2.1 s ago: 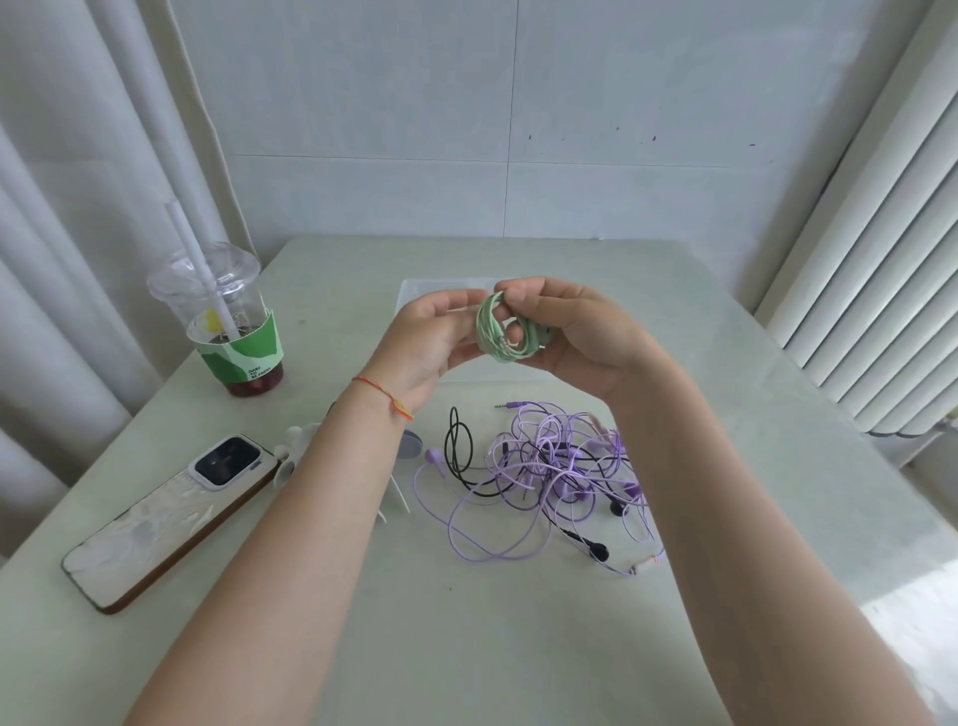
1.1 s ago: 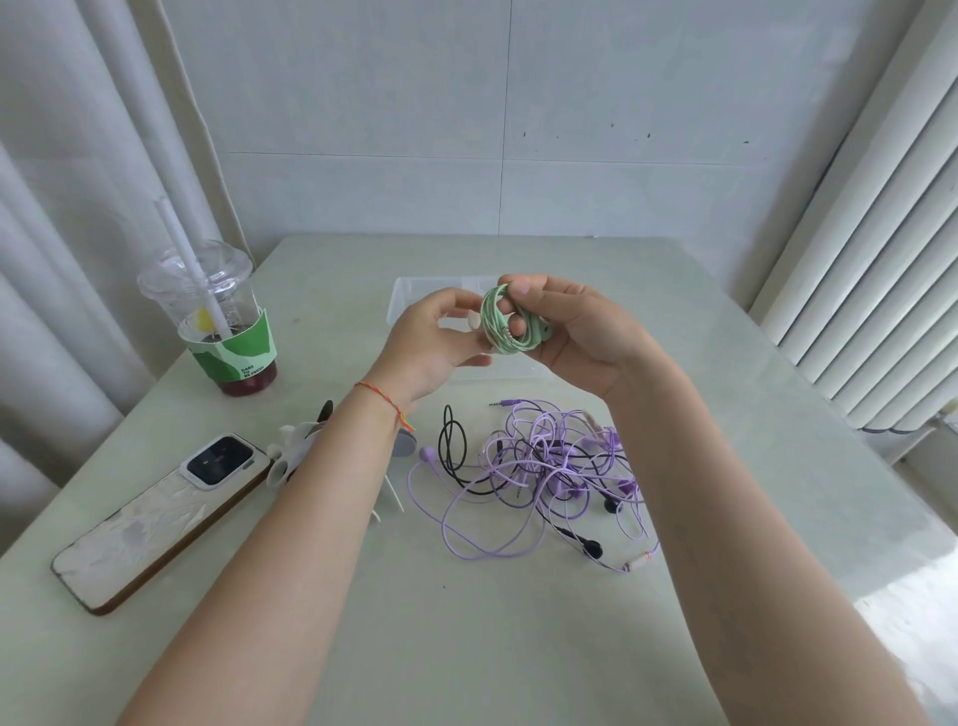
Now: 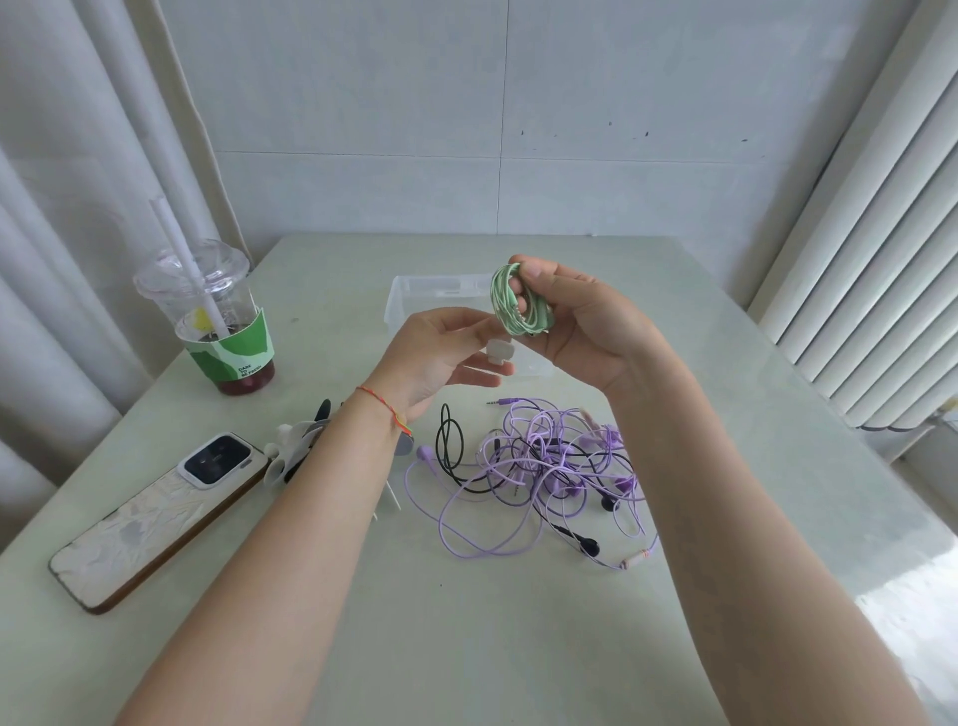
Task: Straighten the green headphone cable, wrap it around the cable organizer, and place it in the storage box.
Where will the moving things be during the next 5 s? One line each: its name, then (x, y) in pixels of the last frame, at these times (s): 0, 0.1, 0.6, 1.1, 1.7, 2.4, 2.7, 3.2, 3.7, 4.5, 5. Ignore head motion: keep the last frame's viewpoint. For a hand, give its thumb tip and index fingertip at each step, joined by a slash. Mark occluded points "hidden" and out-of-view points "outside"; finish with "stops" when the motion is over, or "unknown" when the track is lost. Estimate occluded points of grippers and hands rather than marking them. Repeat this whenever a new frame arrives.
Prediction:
green headphone cable: (518, 301) (519, 302) (519, 300) (510, 297) (522, 296) (522, 305) (524, 302) (520, 314) (529, 316) (529, 320) (522, 337)
white cable organizer clip: (498, 349) (496, 351) (481, 328) (498, 324) (513, 326) (513, 324) (515, 327) (502, 330) (511, 322) (518, 315) (515, 347)
left hand: (507, 319)/(510, 331) (507, 322)/(503, 328) (499, 317)/(484, 291) (506, 302)/(507, 289) (520, 316)/(531, 302) (521, 321)/(533, 308) (517, 321)/(539, 319) (506, 336)/(526, 307) (510, 337)/(522, 296) (501, 339)/(510, 307) (501, 352)/(503, 316)
right hand: (519, 274)/(507, 269) (520, 273)/(507, 268) (523, 273)/(514, 268) (520, 273)/(516, 265) (534, 276)/(526, 268) (528, 281)/(522, 277) (532, 279)/(525, 278) (522, 288)/(519, 289) (534, 294)/(529, 295) (541, 302)/(537, 296) (523, 314)/(517, 307)

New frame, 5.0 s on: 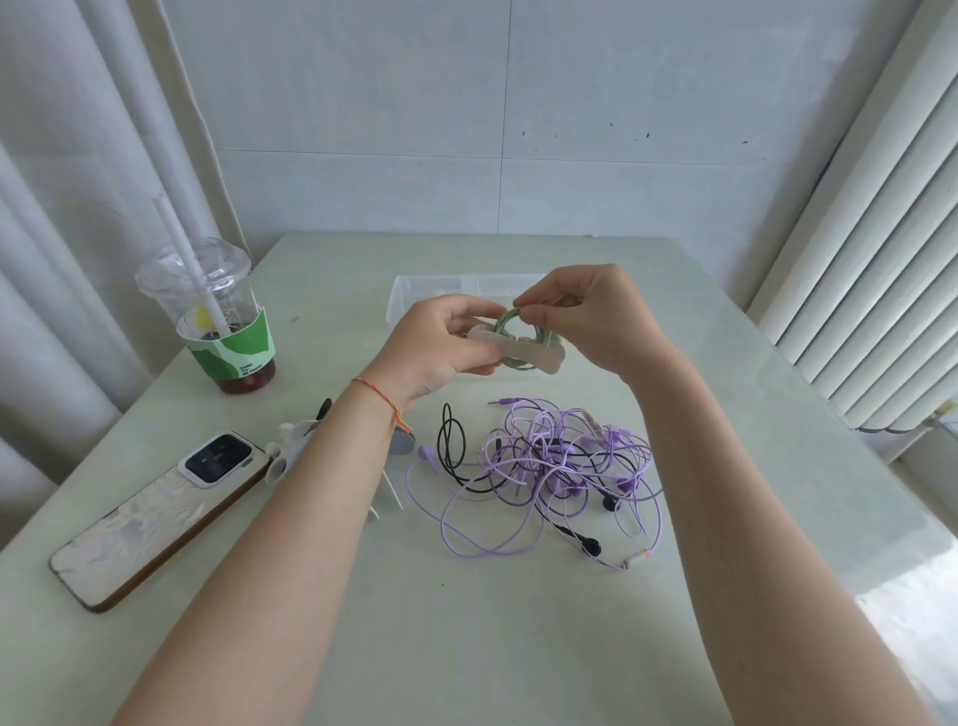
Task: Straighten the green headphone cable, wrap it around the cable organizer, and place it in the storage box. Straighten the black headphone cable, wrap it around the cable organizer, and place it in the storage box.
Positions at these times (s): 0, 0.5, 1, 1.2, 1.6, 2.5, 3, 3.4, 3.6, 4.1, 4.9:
green headphone cable: (524, 337) (519, 341) (521, 335) (514, 324) (496, 294) (483, 310) (457, 283) (434, 329) (438, 351) hidden hidden
white cable organizer clip: (516, 347) (508, 350) (515, 331) (507, 321) (486, 283) (479, 301) (448, 278) (430, 325) (443, 349) hidden hidden
black headphone cable: (518, 475) (518, 475) (518, 475) (518, 475) (518, 475) (518, 475) (518, 475) (518, 475) (518, 475) (518, 475) (499, 360)
left hand: (503, 352)/(505, 317) (497, 342)/(507, 322) (500, 333)/(504, 306) (493, 322)/(490, 298) (466, 300)/(467, 284) (461, 301)/(457, 276) (391, 307)/(393, 296) (388, 312)/(397, 304) (387, 312)/(399, 304) (466, 363)/(485, 372) (496, 354)/(484, 372)
right hand: (525, 314)/(519, 307) (523, 320)/(510, 316) (528, 310)/(520, 302) (530, 301)/(525, 290) (546, 287)/(534, 277) (506, 319)/(503, 307) (475, 283)/(474, 274) (445, 300)/(442, 307) (466, 297)/(445, 310) (480, 384)/(490, 399) (539, 282)/(533, 287)

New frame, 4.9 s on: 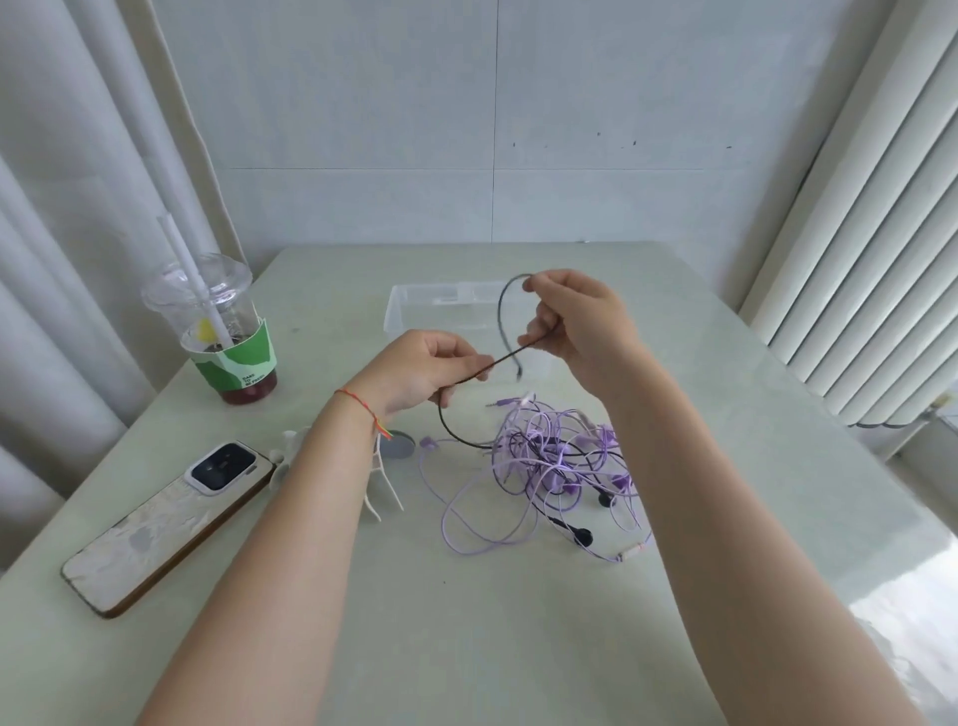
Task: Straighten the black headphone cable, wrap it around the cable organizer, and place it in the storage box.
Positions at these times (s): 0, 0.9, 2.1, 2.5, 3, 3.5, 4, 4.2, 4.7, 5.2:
black headphone cable: (494, 364) (522, 405) (519, 360) (514, 368) (514, 328) (503, 331) (507, 339) (506, 349) (510, 366) (510, 334)
tangled purple headphone cables: (543, 466) (543, 466) (523, 450) (522, 448) (520, 434) (519, 445) (518, 446) (514, 447) (512, 439) (514, 439)
left hand: (491, 357)/(481, 375) (504, 346)/(514, 369) (495, 344)/(495, 353) (508, 343)/(505, 339) (487, 330)/(494, 348) (524, 344)/(526, 362) (511, 364)/(504, 361) (501, 372)/(495, 375) (505, 362)/(483, 329) (462, 394)/(460, 380)
right hand: (530, 287)/(525, 293) (611, 312)/(599, 297) (565, 340)/(538, 307) (524, 358)/(502, 352) (598, 269)/(590, 266) (557, 280)/(554, 294) (594, 298)/(554, 274) (557, 329)/(534, 300) (519, 345)/(496, 336) (560, 276)/(549, 269)

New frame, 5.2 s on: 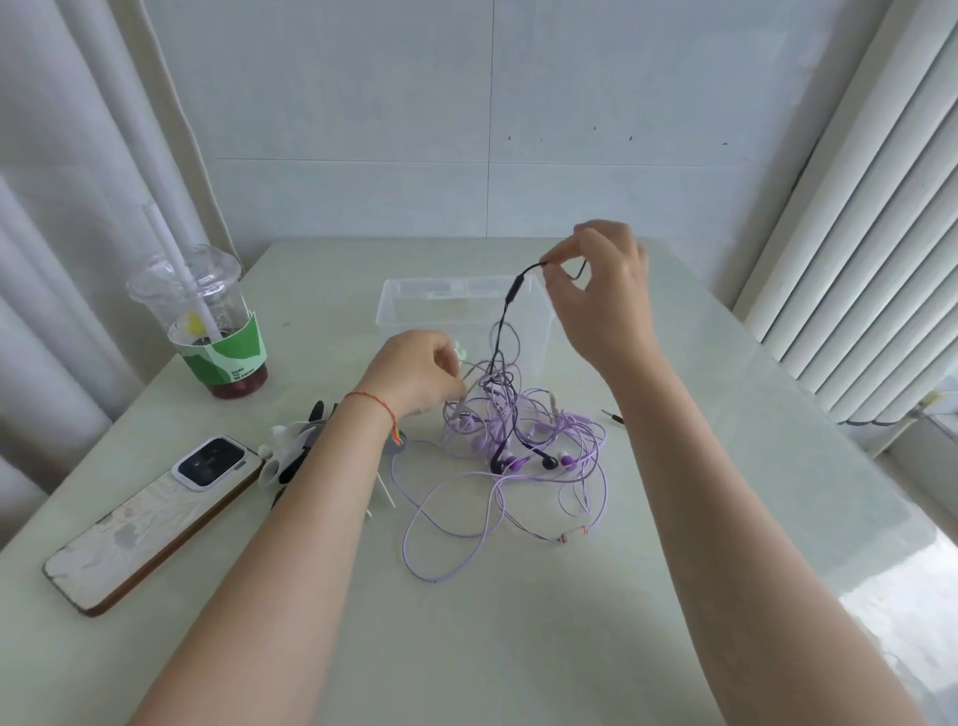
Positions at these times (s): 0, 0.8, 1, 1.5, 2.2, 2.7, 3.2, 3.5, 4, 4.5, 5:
black headphone cable: (503, 329) (516, 366) (521, 365) (519, 344) (532, 330) (586, 323) (546, 341) (531, 335) (515, 308) (533, 382) (523, 368)
tangled purple headphone cables: (506, 436) (506, 441) (507, 441) (510, 441) (510, 438) (510, 419) (509, 428) (505, 432) (480, 419) (487, 426) (488, 426)
left hand: (454, 390)/(453, 376) (480, 330)/(484, 337) (487, 338)/(493, 352) (475, 363)/(493, 355) (501, 375)/(504, 358) (461, 313)/(455, 349) (529, 347)/(527, 310) (507, 352)/(508, 355) (409, 309)/(416, 319) (489, 346)/(485, 347) (470, 339)/(476, 329)
right hand: (553, 271)/(543, 263) (597, 326)/(584, 325) (524, 303)/(501, 296) (525, 292)/(512, 301) (555, 253)/(551, 260) (670, 229)/(660, 231) (555, 260)/(557, 268) (574, 252)/(572, 259) (583, 315)/(595, 335) (530, 329)/(515, 305) (506, 342)/(513, 344)

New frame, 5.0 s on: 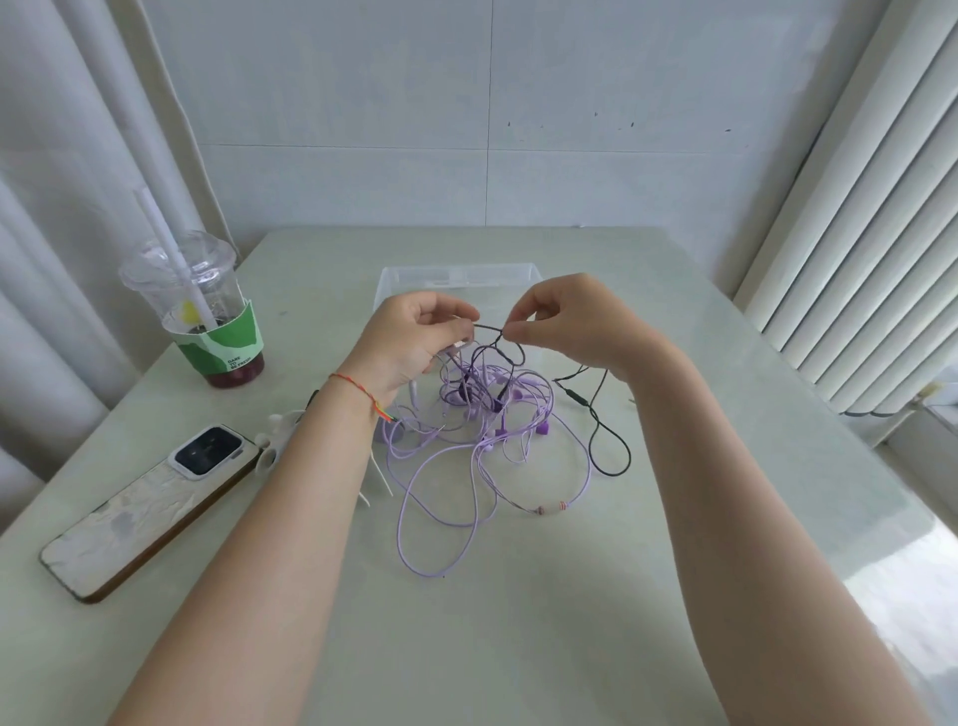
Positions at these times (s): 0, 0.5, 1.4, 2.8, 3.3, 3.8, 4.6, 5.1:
left hand: (469, 327)/(475, 316) (445, 322)/(456, 317) (476, 301)/(487, 313) (474, 319)/(474, 318) (482, 334)/(488, 317) (481, 331)/(491, 323) (471, 310)/(477, 301) (472, 305)/(475, 296)
right hand: (505, 330)/(512, 331) (523, 301)/(524, 308) (520, 310)/(517, 315) (501, 329)/(512, 327) (494, 316)/(505, 319) (503, 299)/(511, 306) (477, 319)/(498, 333) (509, 295)/(517, 307)

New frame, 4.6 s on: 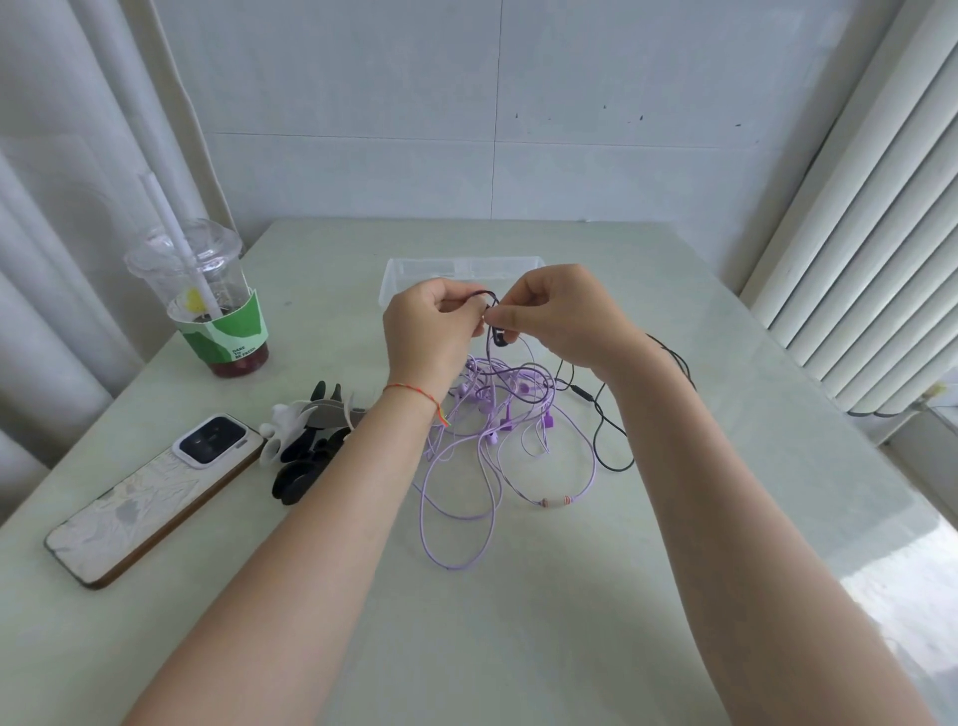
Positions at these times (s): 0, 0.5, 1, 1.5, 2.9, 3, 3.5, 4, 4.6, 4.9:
black headphone cable: (527, 359) (532, 352) (536, 341) (539, 341) (527, 336) (525, 333) (521, 301) (518, 318) (540, 278) (515, 334)
left hand: (478, 303)/(484, 294) (480, 298)/(482, 289) (489, 324)/(489, 312) (487, 316)/(492, 330) (515, 310)/(518, 318) (500, 311)/(503, 338) (412, 282)/(425, 295) (489, 306)/(494, 333) (441, 277)/(451, 256) (495, 290)/(517, 272)
right hand: (485, 311)/(505, 326) (517, 288)/(524, 300) (525, 268)/(533, 277) (523, 262)/(529, 269) (514, 311)/(490, 290) (519, 312)/(495, 291) (550, 289)/(545, 289) (520, 307)/(503, 299) (580, 265)/(570, 269) (510, 297)/(510, 302)

